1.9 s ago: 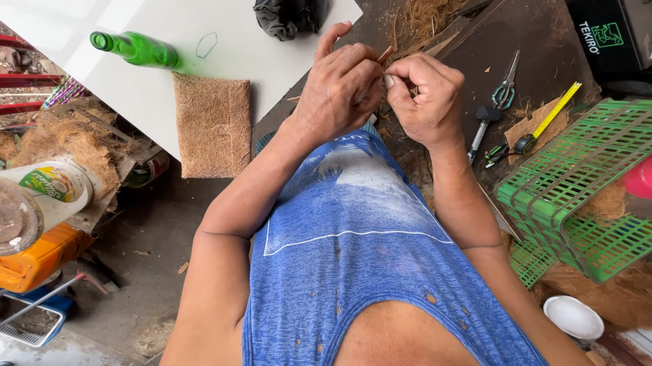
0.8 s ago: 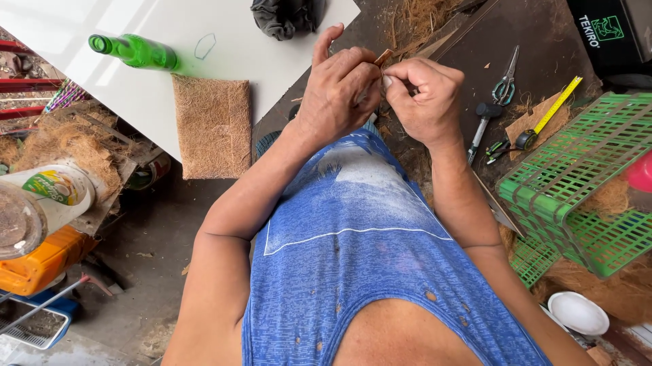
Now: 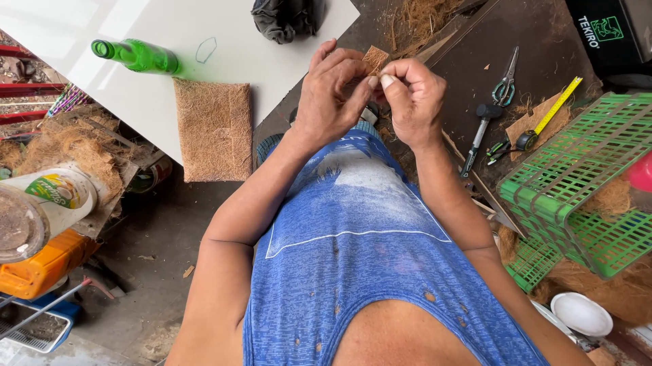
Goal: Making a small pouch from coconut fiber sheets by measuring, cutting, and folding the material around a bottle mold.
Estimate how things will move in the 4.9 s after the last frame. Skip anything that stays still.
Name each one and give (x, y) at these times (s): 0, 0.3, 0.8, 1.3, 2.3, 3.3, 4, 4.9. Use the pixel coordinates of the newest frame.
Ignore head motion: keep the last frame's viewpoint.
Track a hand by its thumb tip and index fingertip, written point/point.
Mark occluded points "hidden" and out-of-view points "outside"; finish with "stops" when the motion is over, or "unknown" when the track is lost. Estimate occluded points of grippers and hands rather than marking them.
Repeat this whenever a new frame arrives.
long coconut fiber strip: (375, 58) (365, 53) (354, 57) (304, 86) (248, 58) (235, 37) (227, 30) (221, 28)
small coconut fiber piece: hidden hidden hidden (304, 61) (255, 68) (262, 17) outside (205, 16)
frayed coconut fiber scrap: hidden (372, 70) (366, 72) (394, 53) hidden hidden hidden hidden
left hand: (373, 78)/(367, 78) (366, 70)/(362, 76) (351, 71)/(344, 84) (290, 62)/(290, 67) (198, 124)/(204, 127) (242, 46)/(233, 35) (222, 31)/(213, 20) (218, 26)/(205, 14)
right hand: (386, 77)/(382, 79) (362, 82)/(374, 65) (385, 67)/(381, 74) (405, 52)/(401, 46) (258, 58)/(258, 55) (267, 6)/(273, 8) outside (196, 6)/outside

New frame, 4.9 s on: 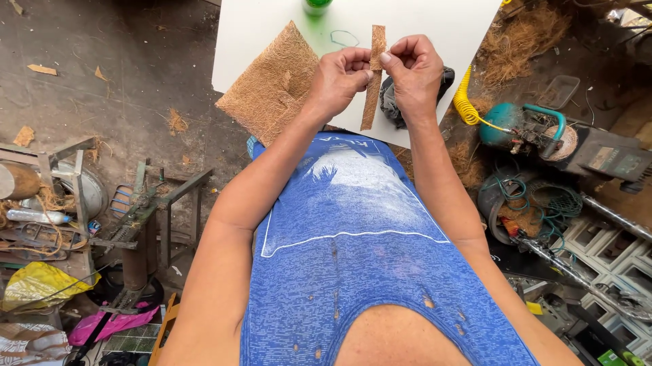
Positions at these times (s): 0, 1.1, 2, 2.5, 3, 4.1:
long coconut fiber strip: (373, 79) (372, 81) (368, 83) (368, 89) (364, 89) (279, 117)
left hand: (372, 74)/(376, 58) (370, 75)/(374, 55) (366, 63)/(364, 62) (370, 68)/(368, 72) (367, 62)/(355, 67) (256, 82)/(260, 87)
right hand: (383, 55)/(394, 51) (383, 53)/(392, 53) (371, 74)/(377, 56) (372, 67)/(375, 70) (368, 69)/(366, 68) (319, 76)/(315, 78)

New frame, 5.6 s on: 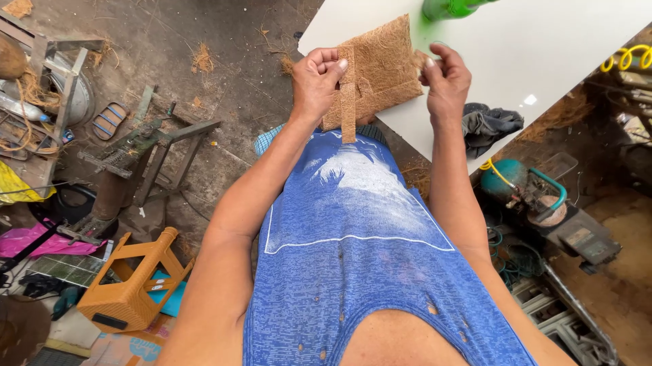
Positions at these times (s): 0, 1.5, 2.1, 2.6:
long coconut fiber strip: (347, 95) (250, 200) (203, 238) (137, 272)
left hand: (346, 61)/(342, 55) (230, 195)/(210, 185) (190, 236)/(196, 236) (142, 294)/(141, 291)
right hand: (429, 60)/(431, 46) (236, 199)/(253, 197) (190, 233)/(200, 229) (158, 237)/(165, 237)

